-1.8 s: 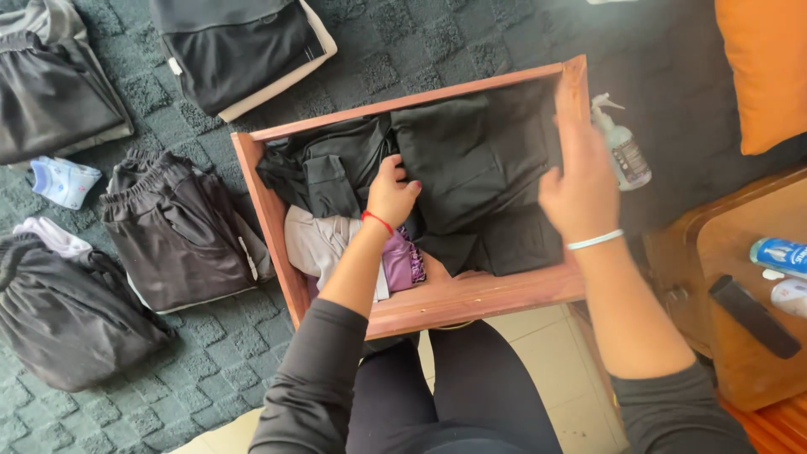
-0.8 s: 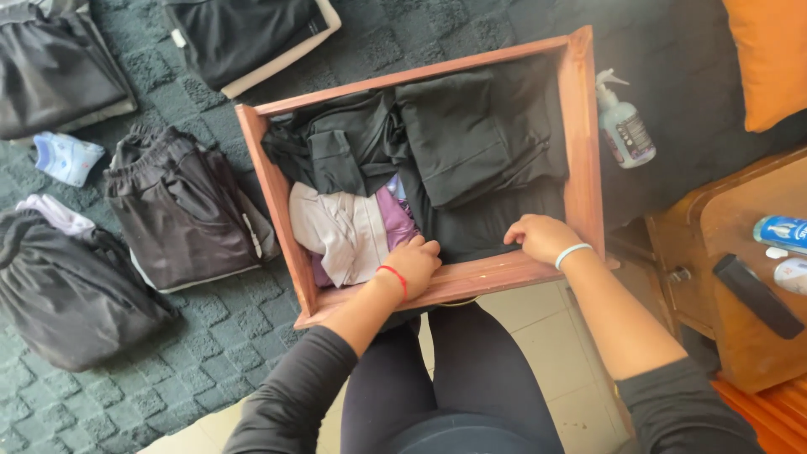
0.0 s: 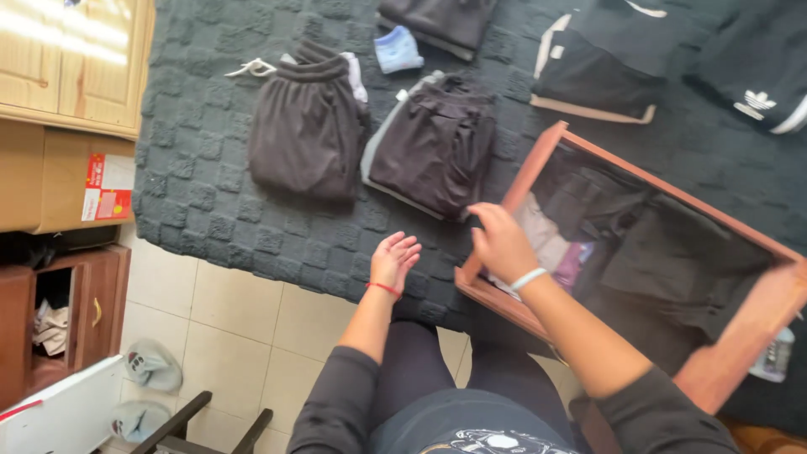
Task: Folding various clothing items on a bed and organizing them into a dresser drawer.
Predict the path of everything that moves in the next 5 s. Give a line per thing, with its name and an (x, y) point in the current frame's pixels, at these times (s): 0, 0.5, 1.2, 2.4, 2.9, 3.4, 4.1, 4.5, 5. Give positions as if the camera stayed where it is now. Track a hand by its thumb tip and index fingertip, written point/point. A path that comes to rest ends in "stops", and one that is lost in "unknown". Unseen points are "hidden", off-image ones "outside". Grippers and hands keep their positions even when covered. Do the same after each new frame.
dark shorts with white stripes: (435, 145) (439, 150) (636, 297) (698, 347) (699, 361) stops
gray shorts: (376, 154) (386, 163) (458, 239) (553, 298) (715, 288) (730, 286) (732, 267) (738, 271) (738, 271)
light beige bike shorts: (540, 237) (540, 237) (540, 237) (540, 237) (540, 237) (540, 237) (540, 237) (583, 244) (643, 280)
left hand: (403, 243)/(402, 232) (418, 219)/(415, 197) (443, 273)/(460, 258) (544, 328)/(569, 288) (682, 275)/(679, 267) (761, 315)/(794, 261) (693, 308)/(737, 286) (560, 288)/(550, 266) (577, 295)/(576, 279)
right hand: (476, 232)/(472, 208) (417, 201)/(416, 170) (656, 314)/(616, 284) (677, 354)/(752, 332) (761, 372)/(724, 360) (772, 285)/outside (752, 270)/(802, 255) (591, 266)/(601, 250) (674, 288)/(650, 264)

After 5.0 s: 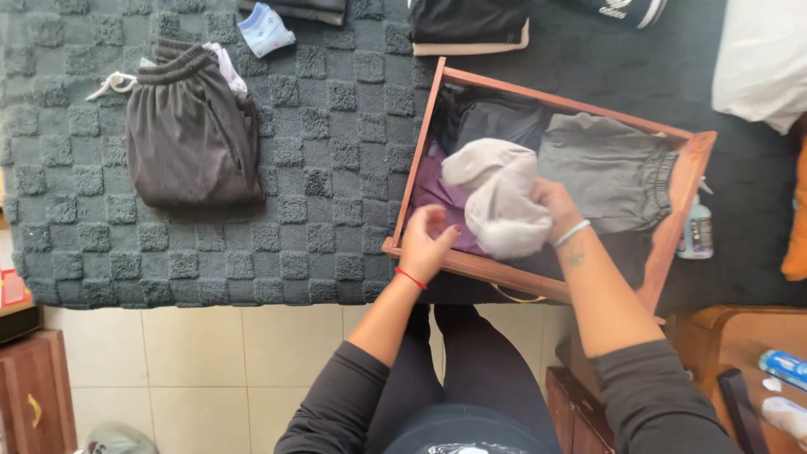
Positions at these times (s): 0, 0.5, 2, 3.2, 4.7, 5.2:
light beige bike shorts: (501, 195) (513, 260) (294, 234) (317, 241) (294, 202) (464, 179)
left hand: (451, 229)/(448, 215) (486, 239)/(499, 216) (275, 318)/(283, 303) (331, 184)/(328, 183) (276, 230)/(259, 226) (411, 215)/(415, 156)
right hand: (529, 196)/(507, 181) (582, 270)/(556, 234) (343, 307)/(363, 285) (350, 307)/(356, 304) (302, 194)/(308, 195) (492, 204)/(489, 183)

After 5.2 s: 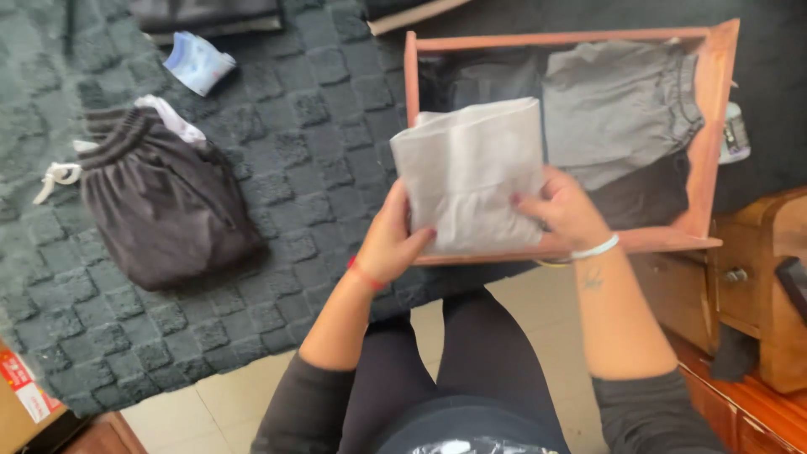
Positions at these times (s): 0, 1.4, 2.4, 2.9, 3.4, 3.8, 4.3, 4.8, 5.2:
light beige bike shorts: (473, 177) (484, 200) stops
black bike shorts: (479, 78) (491, 84) (568, 200) (427, 332) (287, 444) (243, 331) (346, 239) (346, 232) (359, 240)
left hand: (434, 235)/(421, 172) (444, 73)/(439, 74) (508, 246)/(515, 218) outside/(404, 446) outside outside (307, 356)/(319, 355) (300, 255)/(281, 239) (297, 260)/(286, 247)
right hand: (514, 201)/(503, 177) (548, 65)/(548, 58) (613, 270)/(586, 217) outside/(444, 383) outside outside (378, 363)/(366, 367) (341, 222)/(338, 202) (355, 271)/(356, 238)

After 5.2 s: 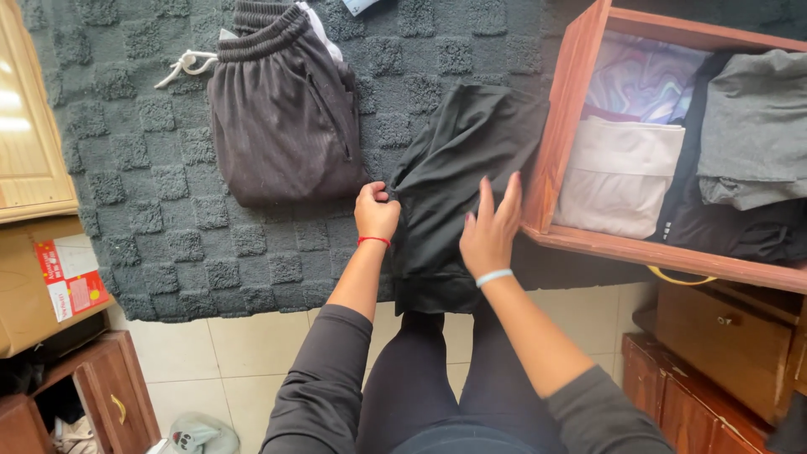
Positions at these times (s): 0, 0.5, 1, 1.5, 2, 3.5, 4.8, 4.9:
black bike shorts: (456, 195) (455, 191) (472, 133) (469, 110) (640, 181) (693, 17) outside outside
black Adidas shorts: hidden hidden hidden hidden hidden outside (727, 132) (703, 92)
left hand: (390, 202)/(382, 186) (391, 184)/(383, 181) (388, 164)/(405, 173) (416, 164)/(406, 180) (501, 231)/(504, 111) (698, 73)/(682, 20) (680, 124)/(675, 102) (649, 89)/(646, 60)
right hand: (470, 216)/(486, 180) (464, 286)/(433, 272) (517, 147)/(523, 118) (493, 163)/(497, 172) (673, 240)/(640, 151) outside (788, 146)/(745, 132) (752, 110)/(729, 98)

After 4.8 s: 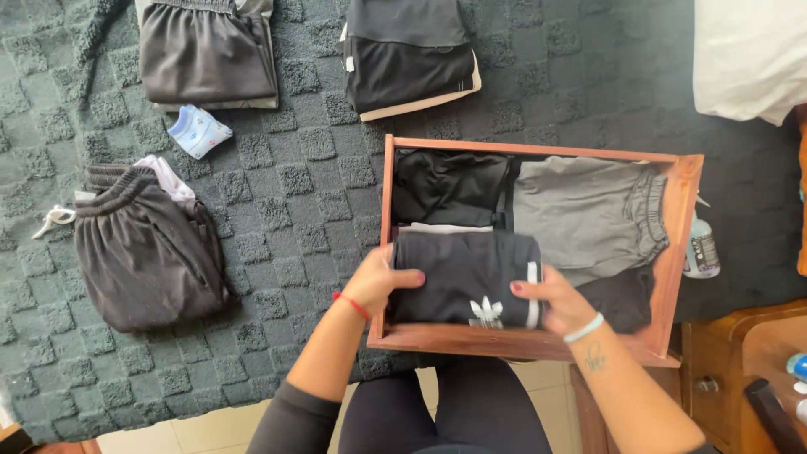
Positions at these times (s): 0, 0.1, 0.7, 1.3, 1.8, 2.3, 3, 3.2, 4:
black Adidas shorts: (464, 280) (459, 236) (452, 191) (455, 195) (455, 195) (455, 195) (455, 195) (455, 195) hidden
black shorts with white tag: (410, 53) (410, 53) (410, 53) (403, 49) (455, 139) (462, 288) (467, 297) (469, 302) (472, 216)
folded black and cream shorts stack: (419, 103) (419, 103) (419, 103) (406, 73) (453, 138) (463, 288) (496, 325) stops
left hand: (421, 280)/(429, 252) (413, 238)/(409, 213) (453, 230)/(447, 183) (357, 86)/(359, 90) (390, 205)/(399, 148) (404, 302)/(394, 276) (402, 315)/(395, 318) (401, 313)/(396, 318) (464, 249)/(454, 207)
right hand: (515, 287)/(500, 265) (501, 247)/(495, 229) (455, 216)/(454, 179) (443, 42)/(464, 45) (511, 170)/(499, 136) (488, 295)/(503, 281) (505, 314)/(518, 322) (516, 326)/(520, 302) (463, 241)/(474, 202)

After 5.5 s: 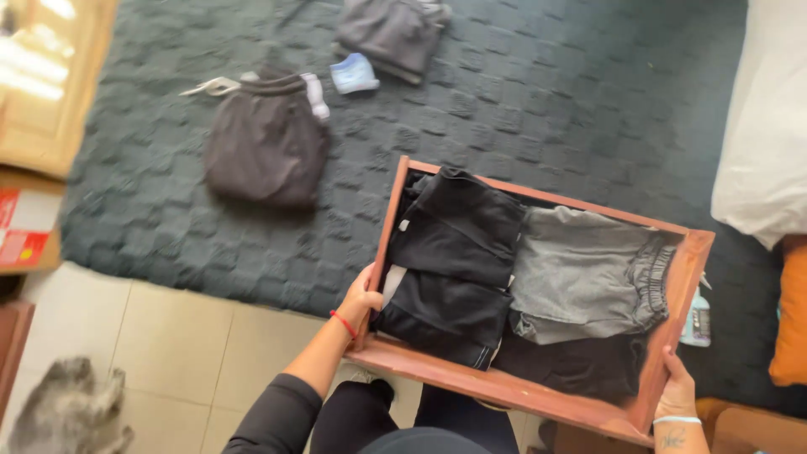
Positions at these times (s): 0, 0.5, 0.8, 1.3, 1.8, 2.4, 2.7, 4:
wooden drawer of folded shorts: (523, 296) (306, 342) (227, 406) outside outside (118, 428) (106, 407) (22, 438)
left hand: (380, 300)/(387, 262) outside/(181, 446) outside outside outside outside outside outside
right hand: (666, 349)/(661, 342) (430, 285)/(430, 278) (324, 319)/(324, 313) (196, 355)/(196, 353) (181, 360)/(178, 359) (138, 352)/(137, 348) (140, 337)/(150, 334) (115, 393)/(113, 393)

